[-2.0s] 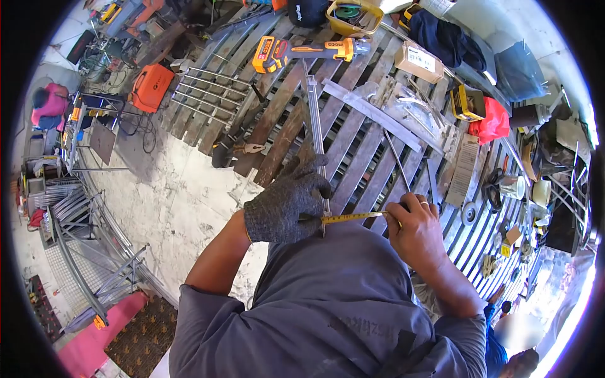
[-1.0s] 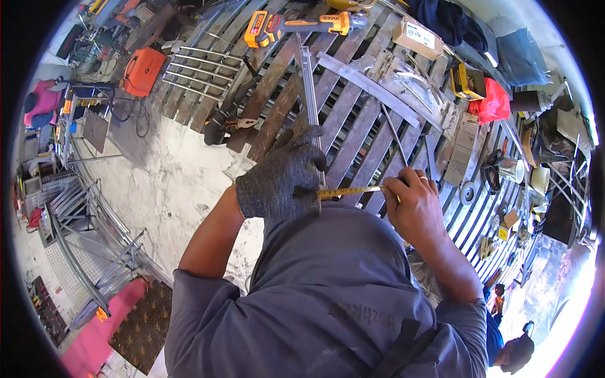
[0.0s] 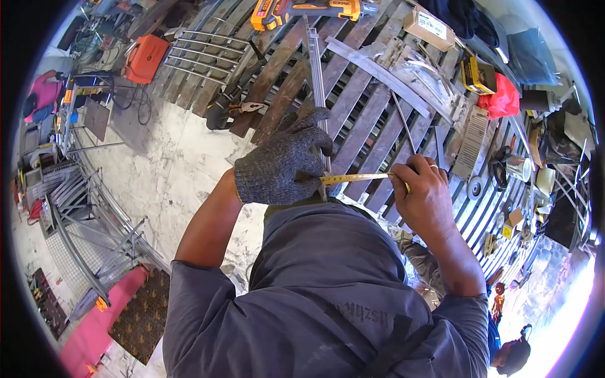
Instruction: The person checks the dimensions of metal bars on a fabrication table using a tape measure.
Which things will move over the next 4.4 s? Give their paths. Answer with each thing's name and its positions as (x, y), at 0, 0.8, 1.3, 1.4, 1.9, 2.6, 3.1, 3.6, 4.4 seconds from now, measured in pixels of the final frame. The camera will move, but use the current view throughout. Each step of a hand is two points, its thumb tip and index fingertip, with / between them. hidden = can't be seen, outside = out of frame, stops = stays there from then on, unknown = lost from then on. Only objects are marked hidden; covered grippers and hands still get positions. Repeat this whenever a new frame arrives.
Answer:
yellow and black tape measure: (408, 183) (429, 167) (411, 181) (410, 181) (413, 181) (390, 184) stops
left hand: (316, 182)/(322, 178) (329, 191)/(319, 169) (316, 185)/(309, 173) (315, 185)/(307, 176) (323, 179)/(325, 172) (321, 185)/(318, 171) (316, 182)/(324, 161) (324, 180)/(328, 172) (324, 185)/(318, 174)
right hand: (396, 178)/(397, 172) (419, 162)/(417, 157) (400, 177)/(400, 172) (398, 177)/(398, 172) (402, 177)/(402, 172) (379, 180)/(379, 175) stops

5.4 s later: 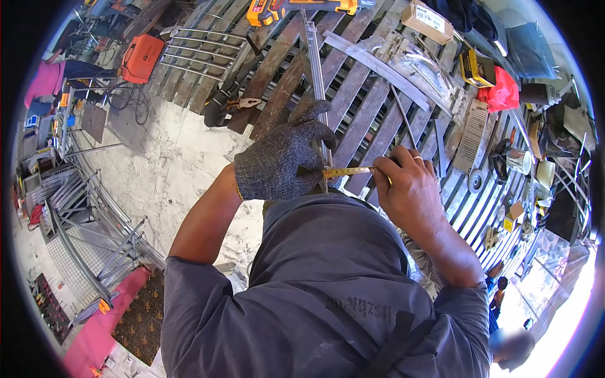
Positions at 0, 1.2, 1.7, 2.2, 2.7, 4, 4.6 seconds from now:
yellow and black tape measure: (390, 176) (392, 176) (391, 176) (391, 176) (389, 178) (387, 179) (395, 190)
left hand: (326, 183)/(320, 169) (326, 182)/(322, 168) (325, 183)/(320, 170) (325, 183)/(321, 168) (322, 186)/(319, 168) (317, 182)/(316, 171) (304, 168)/(323, 153)
right hand: (380, 172)/(381, 167) (381, 174)/(382, 166) (378, 173)/(380, 166) (379, 175)/(381, 166) (378, 176)/(379, 168) (377, 177)/(379, 168) (386, 185)/(386, 183)

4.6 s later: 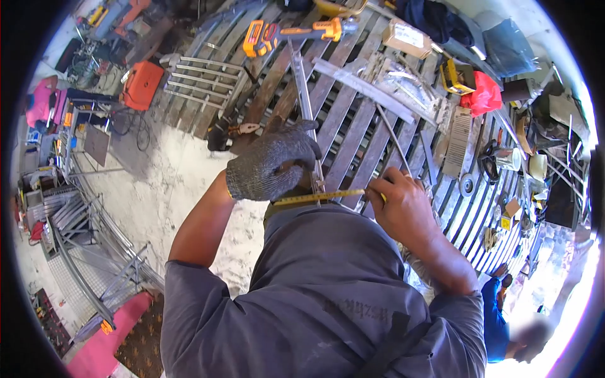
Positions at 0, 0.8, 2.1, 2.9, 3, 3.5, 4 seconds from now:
steel grate frame with bars: (307, 113) (324, 130) (333, 149) (332, 147) (332, 147) (332, 147) (336, 151)
yellow and black tape measure: (383, 196) (443, 279) (427, 217) (420, 148) stops
thin steel rod: (396, 141) (396, 141) (396, 141) (396, 141) (396, 141) (397, 145) (350, 242)
left hand: (300, 181)/(316, 167) (330, 126)/(338, 126) (333, 190)/(330, 172) (290, 217)/(287, 202) (292, 210)/(291, 195) (274, 180)/(280, 164) (314, 176)/(342, 160)
right hand: (374, 192)/(374, 190) (441, 275)/(440, 273) (425, 208)/(442, 198) (407, 161)/(409, 153) (405, 158)/(407, 153) (400, 166)/(405, 160) (347, 255)/(347, 259)

